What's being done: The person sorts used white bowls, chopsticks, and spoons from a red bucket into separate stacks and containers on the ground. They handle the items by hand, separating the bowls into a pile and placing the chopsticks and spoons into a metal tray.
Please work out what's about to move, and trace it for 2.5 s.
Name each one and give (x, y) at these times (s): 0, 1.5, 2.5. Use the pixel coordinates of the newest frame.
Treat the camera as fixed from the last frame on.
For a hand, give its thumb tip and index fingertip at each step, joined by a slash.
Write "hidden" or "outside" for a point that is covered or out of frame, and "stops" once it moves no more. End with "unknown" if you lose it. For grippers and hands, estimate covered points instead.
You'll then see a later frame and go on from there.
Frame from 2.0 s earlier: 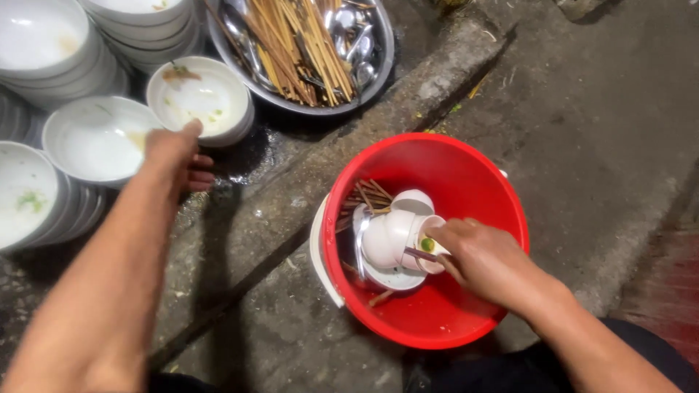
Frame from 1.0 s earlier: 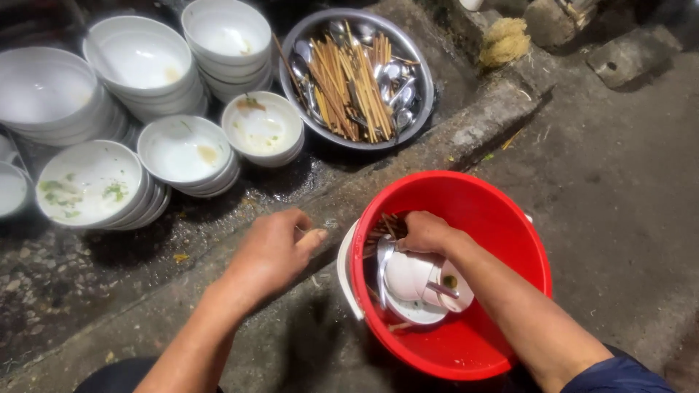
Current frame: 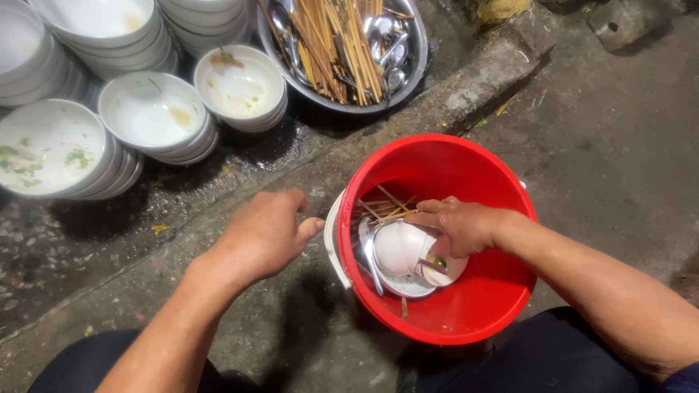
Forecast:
stack of small white cups: (418, 251) (430, 255) (438, 248)
metal spoon: (368, 249) hidden (480, 209)
left hand: (321, 224)/(306, 215) (407, 257)/(407, 240) (439, 245)/(404, 232)
right hand: (450, 255)/(412, 219) (415, 243)/(407, 236) (447, 194)/(455, 194)

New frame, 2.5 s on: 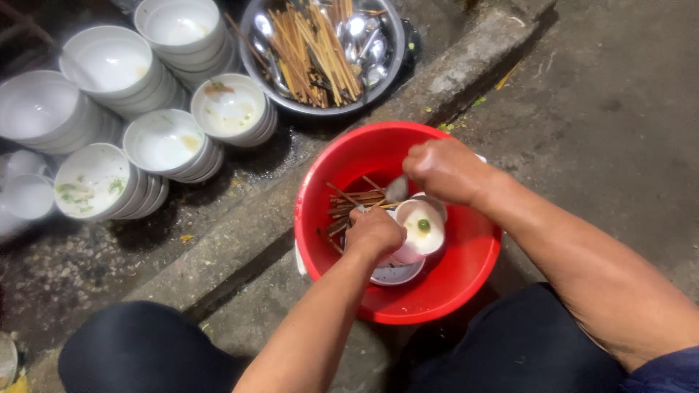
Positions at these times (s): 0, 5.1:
white bowl with broth residue: (395, 271) (393, 234)
left hand: (406, 230)/(377, 220) (64, 163)/(67, 154)
right hand: (414, 179)/(422, 177) (356, 233)/(374, 234)

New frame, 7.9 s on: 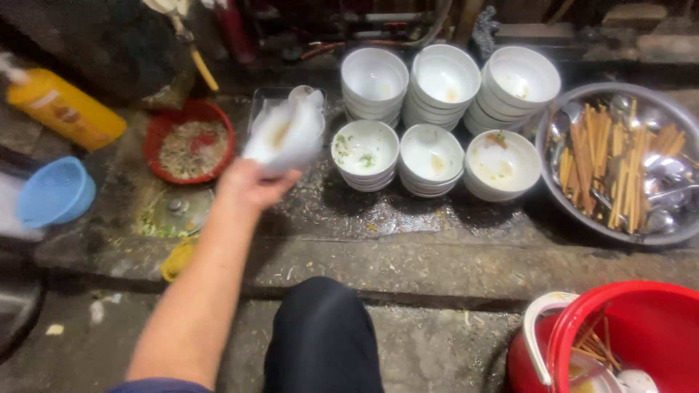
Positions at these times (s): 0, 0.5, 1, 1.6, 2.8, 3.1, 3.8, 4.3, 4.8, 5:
white bowl with broth residue: (284, 135) (304, 193) (314, 209) (423, 145) (430, 150) stops
white bowl with leftover soup: (592, 381) (592, 381) (592, 381) (592, 381) (592, 381) (592, 381) (584, 389) outside outside outside
left hand: (268, 154)/(277, 155) (290, 205)/(285, 211) (298, 230)/(297, 221) (400, 160)/(394, 160) (534, 272)/(513, 260) (531, 286)/(513, 265) (528, 292)/(510, 272) (539, 298)/(521, 281) (598, 349)/(588, 337) (613, 363)/(604, 328)

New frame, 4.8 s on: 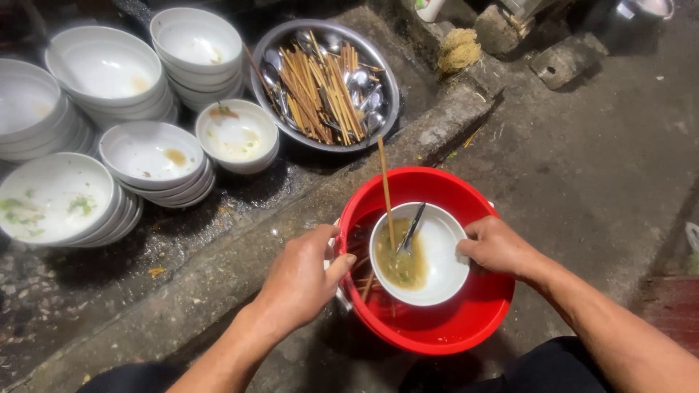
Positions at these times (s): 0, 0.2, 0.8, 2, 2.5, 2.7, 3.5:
white bowl with leftover soup: (419, 253) (420, 257) (362, 249) (315, 244) (282, 230) (268, 220) (259, 208)
metal spoon with dark handle: (410, 235) (410, 235) (410, 235) (337, 232) (352, 185) (368, 139) hidden
wooden chopstick: (386, 194) (386, 194) (386, 194) (366, 244) (393, 199) (395, 148) (364, 119)
left hand: (352, 259)/(344, 253) (364, 262)/(353, 237) (324, 255)/(327, 203) (294, 259)/(285, 207) (265, 252)/(251, 199) (250, 248)/(239, 198) (238, 239)/(226, 189)
right hand: (463, 249)/(459, 259) (464, 253)/(464, 264) (422, 225)/(411, 216) (394, 220)/(406, 222) (418, 215)/(418, 225) (406, 171)/(422, 188) (380, 139)/(373, 139)

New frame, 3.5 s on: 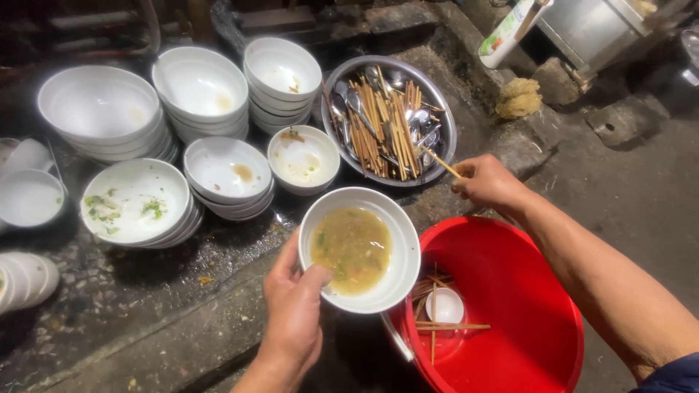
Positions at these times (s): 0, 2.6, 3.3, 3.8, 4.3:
white bowl with leftover soup: (359, 249) outside (293, 149) stops
left hand: (331, 275)/(317, 220) outside (276, 156)/(255, 161) (316, 149)/(301, 147) (461, 318)/(458, 310)
right hand: (455, 184)/(446, 182) (516, 243)/(516, 231) (564, 284)/(563, 264) (550, 278)/(554, 251) (534, 265)/(531, 256)

